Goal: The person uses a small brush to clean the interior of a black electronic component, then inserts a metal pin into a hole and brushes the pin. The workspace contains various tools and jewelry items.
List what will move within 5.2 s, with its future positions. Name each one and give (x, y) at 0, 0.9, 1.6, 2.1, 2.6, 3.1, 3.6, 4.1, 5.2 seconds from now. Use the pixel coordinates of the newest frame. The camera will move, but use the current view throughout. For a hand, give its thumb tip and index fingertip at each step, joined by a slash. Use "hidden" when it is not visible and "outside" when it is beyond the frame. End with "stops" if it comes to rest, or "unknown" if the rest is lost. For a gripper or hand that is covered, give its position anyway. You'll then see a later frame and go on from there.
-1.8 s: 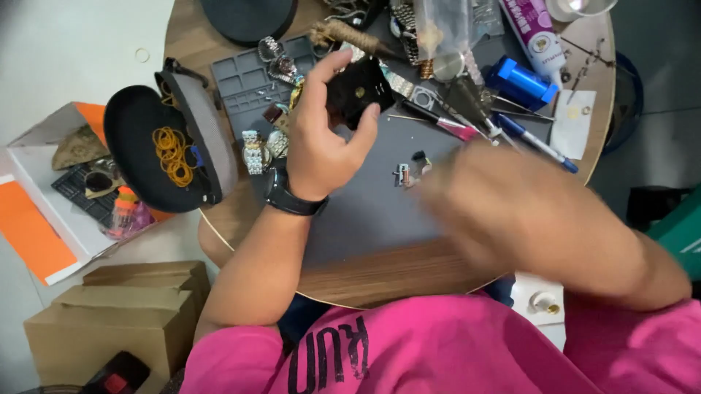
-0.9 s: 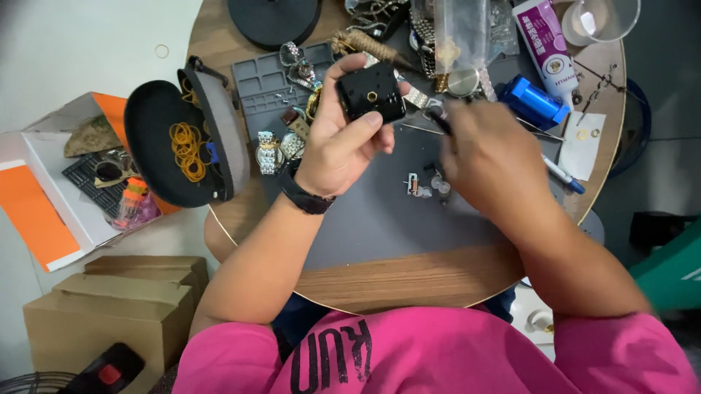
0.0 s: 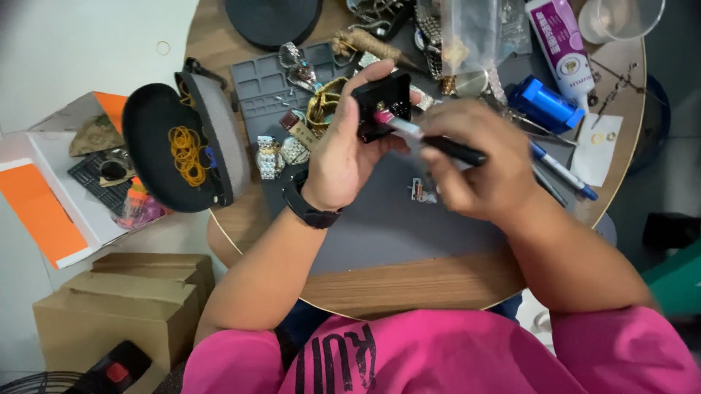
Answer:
black square clock movement case: (381, 106) (397, 124) (390, 111) (394, 118) (388, 113) (360, 103) (382, 123) hidden hidden
pink-bristled brush with black handle: (429, 139) (438, 133) (418, 136) (426, 129) (415, 136) (453, 110) (437, 116) (456, 108) (450, 126)
left hand: (349, 98)/(389, 69) (357, 94)/(423, 87) (352, 90)/(414, 76) (358, 98)/(418, 85) (347, 89)/(410, 77) (352, 93)/(363, 65) (412, 119)/(416, 100) (341, 252)/(413, 254) outside
right hand: (426, 146)/(423, 130) (438, 148)/(435, 122) (409, 149)/(408, 128) (418, 137)/(419, 116) (406, 147)/(403, 130) (448, 125)/(464, 106) (435, 124)/(441, 113) (457, 119)/(465, 116) (445, 128)/(442, 116)

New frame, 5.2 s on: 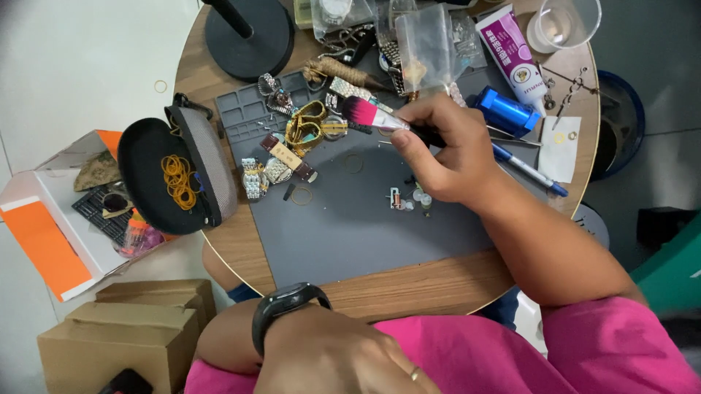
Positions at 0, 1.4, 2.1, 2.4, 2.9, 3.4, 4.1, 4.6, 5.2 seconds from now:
black square clock movement case: hidden (329, 143) (331, 132) (334, 128) (341, 133) (342, 134) (349, 139) (346, 138) (337, 133)
pink-bristled brush with black handle: (399, 125) (397, 112) (403, 108) (391, 131) (394, 141) (394, 149) (394, 161) (364, 166) (358, 161)
left hand: outside (350, 156)/(320, 90) (299, 104)/(343, 97) (297, 106)/(344, 88) (303, 111)/(356, 98) (303, 110)/(356, 101) (311, 121)/(368, 102) (308, 117)/(366, 106) (290, 110)/(357, 105)
right hand: (397, 128)/(395, 118) (397, 119)/(400, 110) (403, 114)/(405, 105) (401, 146)/(391, 136) (390, 145)/(381, 132) (473, 335)/(425, 364) (401, 165)/(387, 150) (366, 180)/(357, 165) (360, 177)/(351, 155)

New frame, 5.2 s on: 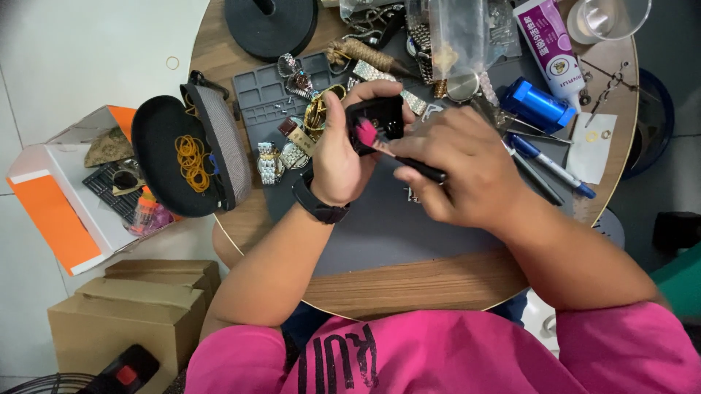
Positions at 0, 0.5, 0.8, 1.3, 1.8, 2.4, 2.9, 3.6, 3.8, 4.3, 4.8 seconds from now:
pink-bristled brush with black handle: (399, 155) (405, 148) (417, 135) (429, 141) (422, 140) (435, 132) (433, 142) (425, 142) stops
left hand: (326, 95)/(397, 93) (339, 97)/(406, 97) (338, 99)/(401, 93) (330, 101)/(392, 86) (320, 96)/(381, 82) (333, 106)/(389, 88) (336, 110)/(392, 91) (337, 117)/(391, 91) (337, 114)/(391, 88) (329, 109)/(387, 87) (330, 112)/(386, 89)
right hand: (401, 172)/(390, 148) (404, 162)/(393, 140) (418, 147)/(408, 129) (428, 151)/(419, 131) (423, 151)/(415, 132) (441, 142)/(425, 123) (439, 151)/(421, 131) (432, 157)/(417, 133) (430, 167)/(413, 136) (424, 163)/(409, 137) (425, 160)/(412, 130)

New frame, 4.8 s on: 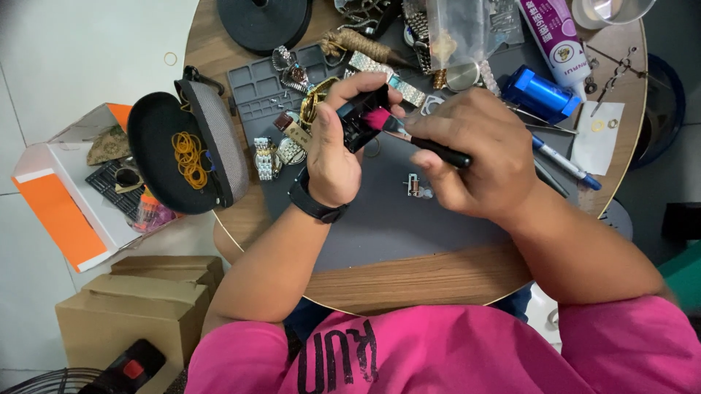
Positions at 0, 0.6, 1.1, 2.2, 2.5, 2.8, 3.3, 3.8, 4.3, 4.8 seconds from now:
black square clock movement case: (363, 117) (361, 115) (374, 126) (355, 113) (355, 110) (356, 109) (366, 111) (365, 111) (369, 120) (378, 130)
pink-bristled brush with black handle: (416, 139) (401, 150) (421, 140) (420, 133) (413, 136) (413, 133) (390, 165) (408, 139) (446, 129) (424, 137)
left hand: (322, 108)/(380, 83) (316, 100)/(379, 81) (342, 123)/(401, 104) (314, 94)/(373, 77) (313, 91)/(371, 72) (316, 94)/(374, 64) (298, 103)/(385, 77) (318, 96)/(388, 75) (324, 101)/(399, 83) (333, 101)/(391, 81)
right hand: (420, 156)/(407, 125) (407, 169)/(387, 144) (428, 140)/(413, 125) (420, 139)/(412, 123) (411, 151)/(404, 127) (413, 156)/(403, 129) (388, 183)/(380, 157) (410, 156)/(400, 126) (457, 148)/(439, 115) (435, 146)/(416, 129)

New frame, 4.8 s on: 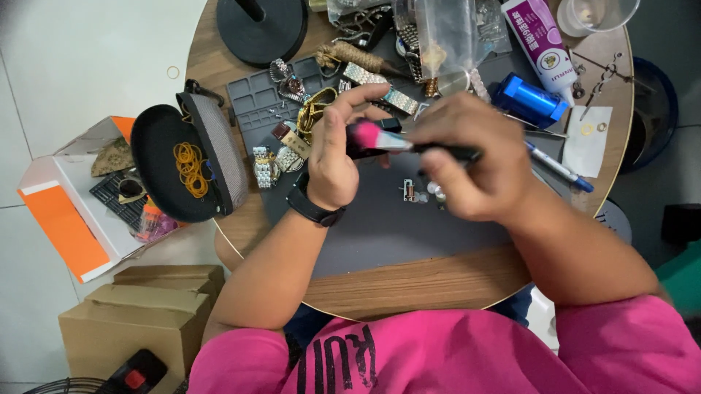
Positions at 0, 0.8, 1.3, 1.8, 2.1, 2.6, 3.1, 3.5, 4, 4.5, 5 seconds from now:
black square clock movement case: (372, 138) (372, 142) (377, 148) (371, 145) (357, 133) (350, 116) (355, 122) (352, 113) (360, 101) stops
pink-bristled brush with black handle: (415, 144) (469, 115) (432, 139) (465, 120) (453, 109) (442, 112) (423, 119) (441, 119) (444, 101) (452, 106) (448, 116)
left hand: (328, 111)/(384, 91) (336, 113)/(386, 100) (342, 112)/(397, 107) (350, 125)/(388, 106) (326, 110)/(375, 101) (315, 95)/(358, 83) (330, 90)/(379, 99) (316, 87)/(363, 87) (316, 88)/(371, 70) (328, 94)/(366, 58) (326, 96)/(353, 71)
right hand: (425, 152)/(407, 137) (493, 103)/(470, 101) (450, 133)/(437, 131) (495, 111)/(469, 103) (480, 105)/(461, 95) (457, 101)/(441, 104) (429, 115)/(422, 112) (452, 104)/(442, 116) (460, 99)/(448, 89) (471, 92)/(456, 96) (465, 99)/(448, 104)

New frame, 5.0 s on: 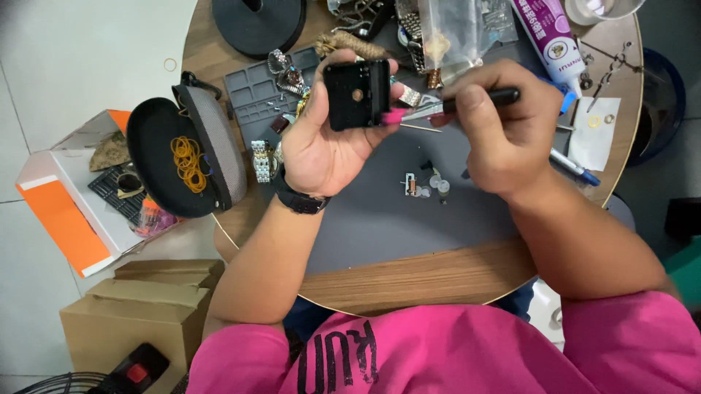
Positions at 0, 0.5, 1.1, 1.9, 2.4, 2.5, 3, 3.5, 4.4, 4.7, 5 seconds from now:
black square clock movement case: (357, 94) (352, 89) (350, 87) (354, 88) (372, 95) (369, 103) (358, 107) (358, 108) (360, 111) (352, 105) (357, 105)
pink-bristled brush with black handle: (449, 106) (440, 111) (445, 104) (398, 173) (422, 123) (420, 126) (387, 152) (391, 127) (381, 149) (388, 145) (384, 141)
left hand: (322, 86)/(350, 60) (317, 86)/(341, 58) (329, 92)/(341, 52) (344, 100)/(335, 67) (343, 100)/(349, 96) (344, 96)/(361, 79) (320, 81)/(378, 74) (320, 81)/(378, 74) (318, 84)/(383, 83) (307, 77)/(373, 75) (315, 81)/(378, 79)
right hand: (467, 87)/(449, 94) (452, 90)/(442, 103) (461, 111)/(446, 97) (411, 199)/(395, 174) (433, 140)/(425, 119) (430, 144)/(422, 123) (391, 168)/(377, 148) (401, 155)/(381, 129) (390, 173)/(366, 154) (396, 164)/(375, 142) (393, 166)/(371, 138)

